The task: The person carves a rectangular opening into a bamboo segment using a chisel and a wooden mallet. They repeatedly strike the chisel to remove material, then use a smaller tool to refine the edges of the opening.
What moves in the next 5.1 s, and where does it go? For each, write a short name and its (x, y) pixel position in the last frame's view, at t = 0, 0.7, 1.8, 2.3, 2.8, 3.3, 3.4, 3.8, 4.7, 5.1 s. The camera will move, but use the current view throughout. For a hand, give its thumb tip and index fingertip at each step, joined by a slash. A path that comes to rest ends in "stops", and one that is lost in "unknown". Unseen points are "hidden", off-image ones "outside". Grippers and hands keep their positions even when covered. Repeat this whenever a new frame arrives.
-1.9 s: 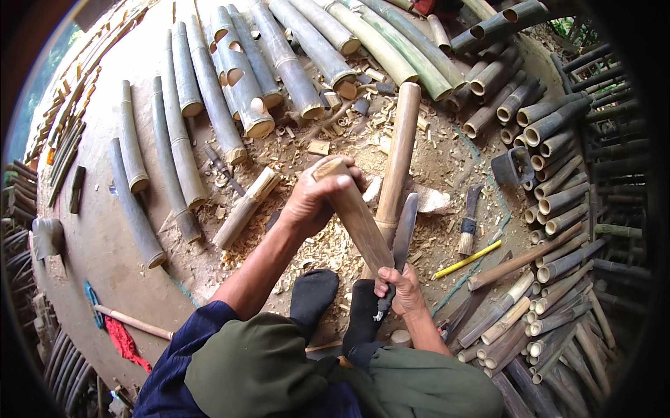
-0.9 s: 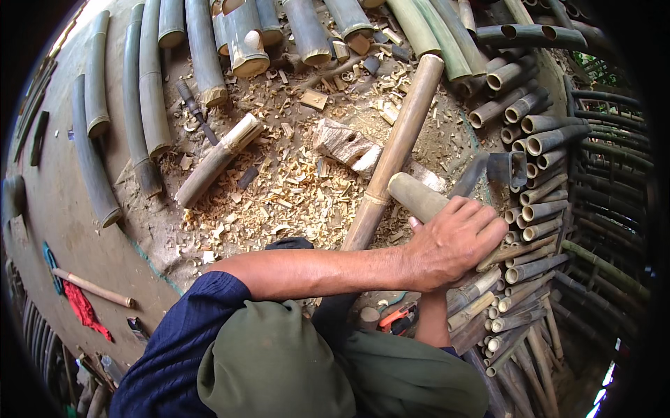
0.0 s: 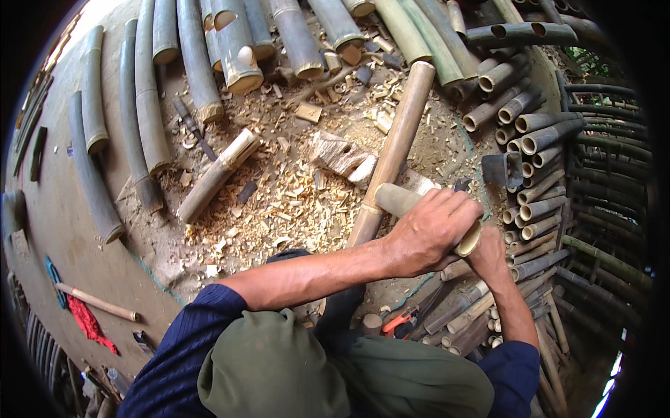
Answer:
short olive bamboo piece: (424, 214) (445, 135) (209, 134) stops
large knife with black handle: (461, 186) (414, 238) (527, 201) (269, 144) (151, 164) (310, 115) (343, 147) (354, 161) (346, 160) (348, 162)
wooden club mallet: (371, 323) (371, 323) (371, 323) (383, 322) (395, 321) (409, 319) (437, 295) (467, 221) (490, 99) (493, 109)
left hand: (458, 242)/(475, 212) (455, 153)/(442, 112) (327, 215)/(320, 196) (291, 174)/(299, 162) (171, 177)/(180, 179) (295, 141)/(270, 146) (329, 153)/(303, 147) (345, 162)/(313, 150) (331, 160)/(306, 150) (334, 165)/(311, 155)
right hand: (456, 245)/(457, 238) (427, 259)/(430, 250) (533, 224)/(537, 212) (455, 295)/(462, 287) (388, 328)/(397, 324) (404, 341)/(414, 323) (418, 325)/(428, 302) (450, 259)/(459, 227) (487, 169)/(501, 129) (491, 176)/(502, 150)

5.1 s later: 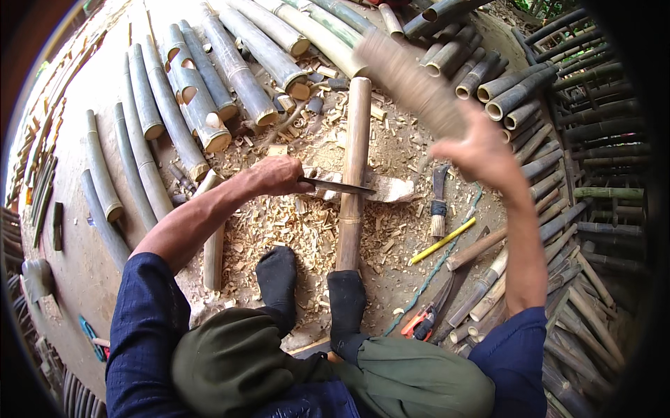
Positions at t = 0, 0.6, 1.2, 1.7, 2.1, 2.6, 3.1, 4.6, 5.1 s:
large knife with black handle: (325, 184) (323, 186) (327, 188) (354, 158) (321, 217) (319, 229) (319, 225) (319, 218) (316, 218)
wooden club mallet: (417, 92) (485, 68) (498, 104) (452, 145) (445, 197) (420, 197) (386, 231) (362, 244) (372, 228)
left hand: (313, 189)/(292, 186) (310, 192)/(290, 188) (314, 195)/(292, 191) (320, 140)/(310, 145) (300, 218)/(293, 212) (296, 231)/(290, 226) (290, 225)/(289, 225) (288, 218)/(286, 217) (292, 216)/(290, 216)
right hand: (437, 152)/(446, 125) (477, 107)/(482, 75) (426, 164)/(439, 140) (459, 183)/(444, 164) (450, 223)/(442, 217) (423, 229)/(427, 220) (419, 216)/(415, 208) (401, 244)/(395, 233) (404, 230)/(399, 226)

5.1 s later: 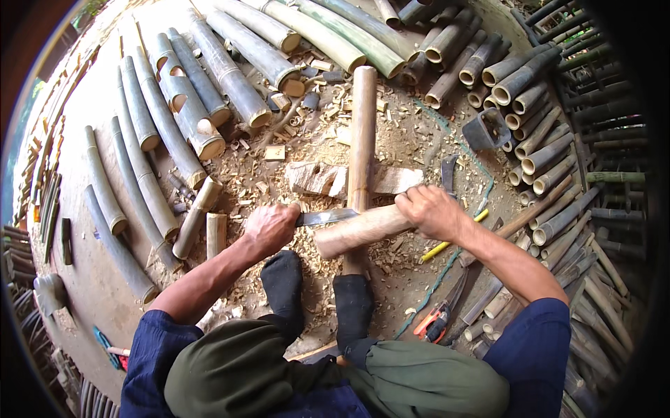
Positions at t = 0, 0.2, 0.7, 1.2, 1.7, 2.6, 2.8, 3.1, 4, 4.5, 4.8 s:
large knife with black handle: (314, 217) (318, 215) (327, 170) (332, 187) (329, 181) (334, 183) (323, 183) (333, 184) (324, 191) (332, 185) (322, 222)
wooden club mallet: (368, 227) (345, 293) (455, 158) (449, 166) (426, 169) (379, 162) (416, 76) (378, 155) (352, 173) (433, 151) (416, 161)
left hand: (289, 218)/(287, 218) (300, 218)/(293, 209) (313, 178)/(292, 181) (317, 195)/(299, 193) (316, 187)/(298, 186) (320, 190)/(296, 186) (311, 192)/(288, 189) (317, 191)/(291, 187) (315, 205)/(295, 205) (306, 182)/(295, 180) (297, 223)/(288, 219)
right hand: (406, 225)/(400, 220) (396, 251)/(387, 241) (444, 220)/(442, 187) (442, 215)/(431, 192) (422, 218)/(425, 189) (402, 202)/(413, 178) (414, 150)/(430, 111) (406, 202)/(412, 169) (380, 215)/(390, 180) (431, 180)/(428, 176) (419, 202)/(420, 183)

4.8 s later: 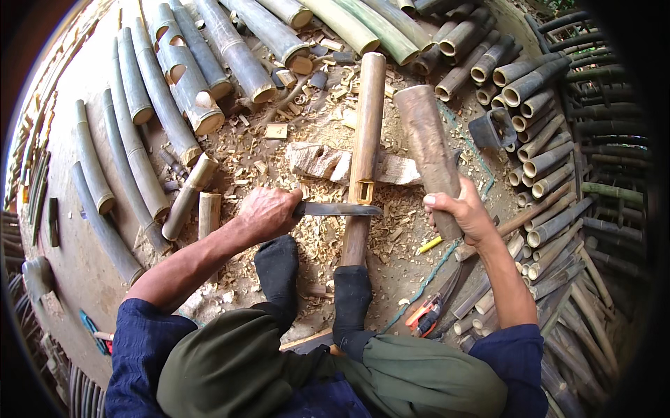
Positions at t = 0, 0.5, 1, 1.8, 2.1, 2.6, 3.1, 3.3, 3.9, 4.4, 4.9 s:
large knife with black handle: (325, 209) (319, 203) (326, 204) (322, 200) (323, 199) (323, 187) (336, 174) (333, 173) (335, 173) (332, 174) (329, 179)
wooden club mallet: (431, 157) (388, 217) (386, 285) (357, 268) (363, 265) (431, 132) (439, 162) (433, 160) (380, 167) (375, 153) (380, 154)
left hand: (298, 208)/(289, 204) (290, 199)/(285, 202) (291, 198)/(287, 199) (290, 198)/(284, 198) (289, 197)/(285, 197) (313, 200)/(301, 191) (324, 177)/(298, 174) (322, 178)/(297, 175) (325, 179)/(302, 174) (323, 182)/(298, 176) (314, 187)/(297, 182)
right hand: (431, 199)/(431, 179) (420, 206)/(418, 198) (401, 221)/(398, 214) (397, 226)/(391, 224) (403, 225)/(396, 221) (437, 187)/(448, 158) (436, 198)/(439, 174) (429, 202)/(440, 170) (400, 199)/(412, 174) (395, 197)/(409, 158) (393, 192)/(396, 164)

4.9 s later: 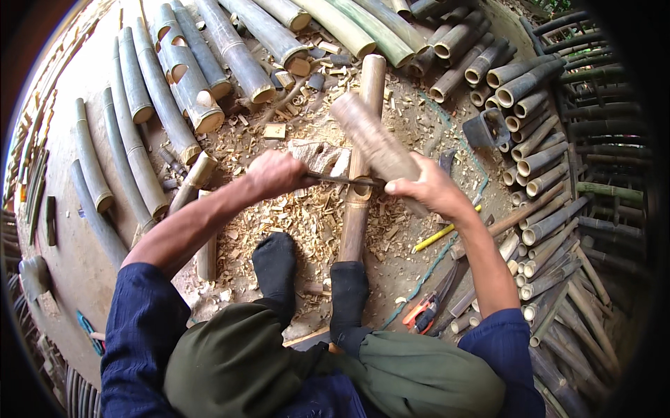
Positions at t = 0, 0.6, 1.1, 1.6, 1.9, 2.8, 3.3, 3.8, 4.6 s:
large knife with black handle: (329, 178) (326, 194) (299, 173) (259, 159) (254, 155) stops
wooden club mallet: (380, 149) (371, 227) (379, 192) (406, 277) stops
curved carving knife with wrapped handle: (446, 163) (446, 163) (446, 163) (446, 163) (446, 163) (446, 163) (480, 209) (559, 154) (589, 227)
left hand: (314, 186)/(297, 180) (297, 192)/(295, 189) (292, 179)/(290, 183) (240, 207)/(226, 177) (185, 239)/(185, 219) (294, 244)/(290, 238) (345, 187)/(345, 190) (344, 192)/(346, 194) (424, 225)/(425, 205)
right hand: (392, 190)/(394, 163) (411, 204)/(404, 184) (413, 209)/(419, 186) (386, 299)/(405, 290) (371, 308)/(386, 300) (402, 293)/(408, 290) (436, 193)/(455, 188) (517, 163)/(507, 166) (489, 200)/(480, 189)

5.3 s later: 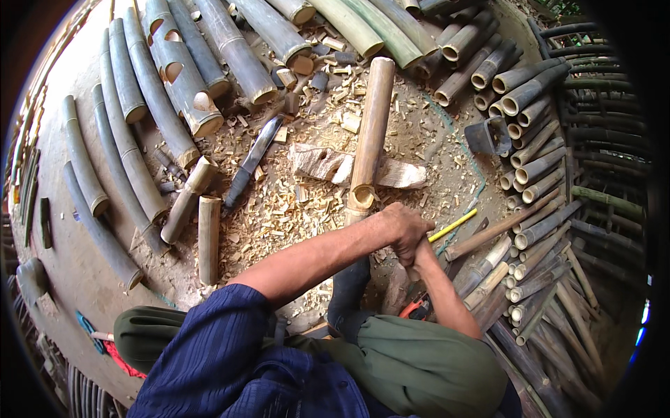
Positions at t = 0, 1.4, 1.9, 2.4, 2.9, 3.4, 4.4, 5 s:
curved carving knife with wrapped handle: hidden hidden (339, 240) (342, 216) (351, 209) (369, 242) (338, 226) (337, 187)
left hand: (402, 262)/(427, 231) (405, 250)/(423, 208) (311, 279)/(301, 255) (296, 251)/(294, 240) (300, 239)/(297, 232) (366, 287)/(347, 271) (311, 266)/(295, 252) (293, 202)/(287, 195)
right hand: (394, 228)/(398, 220) (382, 230)/(386, 214) (362, 219)/(339, 231) (357, 214)/(335, 222) (360, 213)/(337, 219) (368, 218)/(358, 233) (342, 210)/(331, 215) (350, 203)/(333, 204)

